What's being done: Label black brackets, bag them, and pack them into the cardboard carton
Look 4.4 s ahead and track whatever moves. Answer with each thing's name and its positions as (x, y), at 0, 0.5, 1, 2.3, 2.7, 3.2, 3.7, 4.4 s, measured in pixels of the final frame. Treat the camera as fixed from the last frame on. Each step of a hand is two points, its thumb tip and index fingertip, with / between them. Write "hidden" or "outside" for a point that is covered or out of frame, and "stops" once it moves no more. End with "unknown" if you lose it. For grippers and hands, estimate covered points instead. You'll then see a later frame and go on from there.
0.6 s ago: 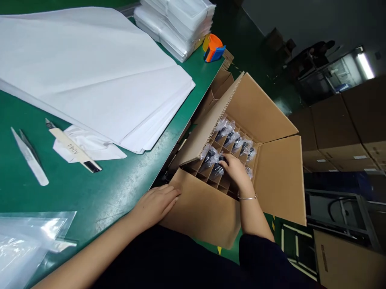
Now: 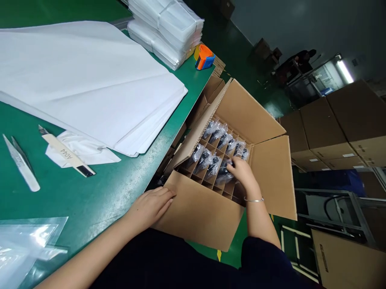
bagged black bracket: hidden hidden hidden (240, 172) (245, 182) (240, 177) stops
bagged black bracket: (245, 154) (245, 154) (245, 154) (245, 154) (245, 154) (247, 154) (247, 154) (253, 152)
right hand: (229, 163)/(229, 163) (228, 166)/(226, 162) (235, 172)/(235, 171) (239, 175)/(238, 171) (254, 175)/(252, 171) (241, 148)/(243, 147) (242, 151)/(244, 150) (258, 143)/(259, 143)

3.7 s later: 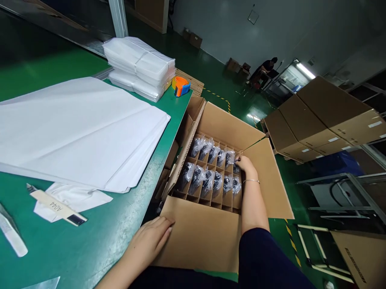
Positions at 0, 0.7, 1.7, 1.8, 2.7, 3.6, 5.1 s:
right hand: (233, 160)/(235, 159) (245, 150)/(246, 150) (229, 153)/(231, 151) (234, 151)/(235, 149) (218, 152)/(220, 149) (216, 149)/(218, 146) (205, 146)/(206, 143)

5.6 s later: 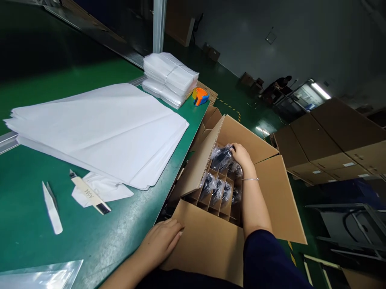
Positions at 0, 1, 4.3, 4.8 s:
left hand: (179, 231)/(184, 231) (178, 230)/(183, 230) outside unknown
right hand: (232, 148)/(230, 146) (209, 151)/(211, 148) (207, 213)/(207, 196) (203, 222)/(199, 204)

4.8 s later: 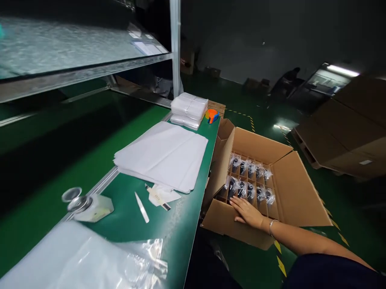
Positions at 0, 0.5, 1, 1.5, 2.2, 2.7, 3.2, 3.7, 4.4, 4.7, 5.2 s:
right hand: (234, 217)/(228, 202) (234, 223)/(228, 205) (229, 193)/(224, 184) (236, 199)/(228, 193) (237, 201)/(235, 195) (249, 209)/(247, 205) (252, 212)/(252, 211) unknown

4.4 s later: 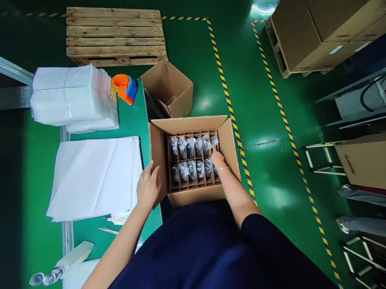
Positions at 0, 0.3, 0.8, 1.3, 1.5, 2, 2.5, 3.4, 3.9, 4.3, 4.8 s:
left hand: (158, 176)/(160, 167) (158, 177)/(160, 167) (156, 177)/(160, 169) (156, 177)/(161, 169) (156, 177)/(161, 169) (157, 177)/(163, 168) (159, 177)/(165, 168) (156, 178)/(158, 168) (142, 206)/(136, 206) (150, 200)/(148, 199) (138, 215)/(139, 209)
right hand: (209, 156)/(212, 151) (206, 154)/(209, 149) (202, 151)/(205, 143) (197, 150)/(197, 140) (194, 152)/(193, 143) (186, 155)/(187, 148) (177, 157)/(179, 152) (196, 156)/(195, 152) (222, 165)/(217, 163) (121, 199)/(123, 197) (129, 196)/(127, 193)

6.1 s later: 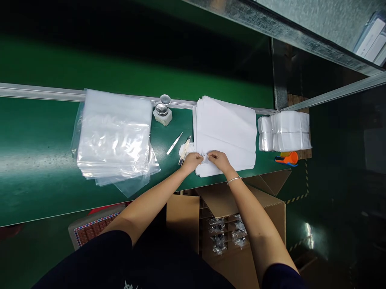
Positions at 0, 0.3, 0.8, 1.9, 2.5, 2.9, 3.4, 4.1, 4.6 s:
white paper sheet: (226, 136) (226, 136) (226, 137) (227, 138) (235, 153) (247, 198) (244, 248) (228, 233) (225, 228)
left hand: (205, 157)/(203, 155) (205, 157)/(203, 155) (204, 156)/(202, 155) (206, 157)/(204, 151) (229, 166)/(227, 169) (267, 242)/(254, 221) (217, 281)/(215, 280) (217, 261)/(223, 249) (226, 227)/(233, 218)
right hand: (209, 157)/(207, 158) (209, 157)/(208, 158) (210, 157)/(209, 159) (220, 159)/(216, 161) (238, 204)/(251, 192) (291, 233)/(296, 220) outside/(250, 272) (241, 250)/(243, 243) (239, 255)/(240, 245)

